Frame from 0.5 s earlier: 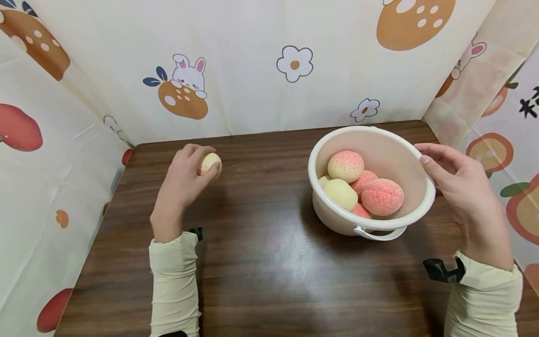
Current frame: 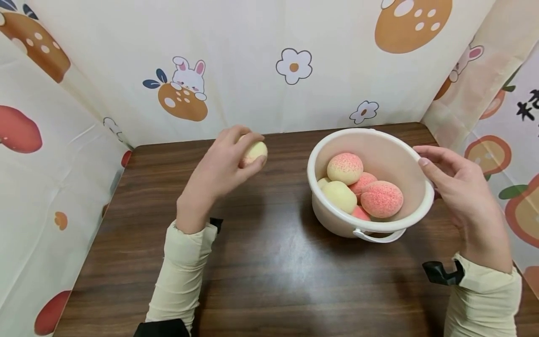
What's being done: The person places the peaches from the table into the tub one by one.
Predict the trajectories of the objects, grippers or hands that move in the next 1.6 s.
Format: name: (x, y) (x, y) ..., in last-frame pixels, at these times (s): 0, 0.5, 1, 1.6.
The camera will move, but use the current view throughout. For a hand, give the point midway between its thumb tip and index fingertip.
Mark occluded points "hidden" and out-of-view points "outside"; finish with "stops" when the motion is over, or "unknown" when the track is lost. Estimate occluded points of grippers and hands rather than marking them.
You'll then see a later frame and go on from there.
pale yellow peach: (253, 154) (308, 143) (354, 154) (371, 174)
left hand: (262, 150) (320, 145) (368, 159) (384, 180)

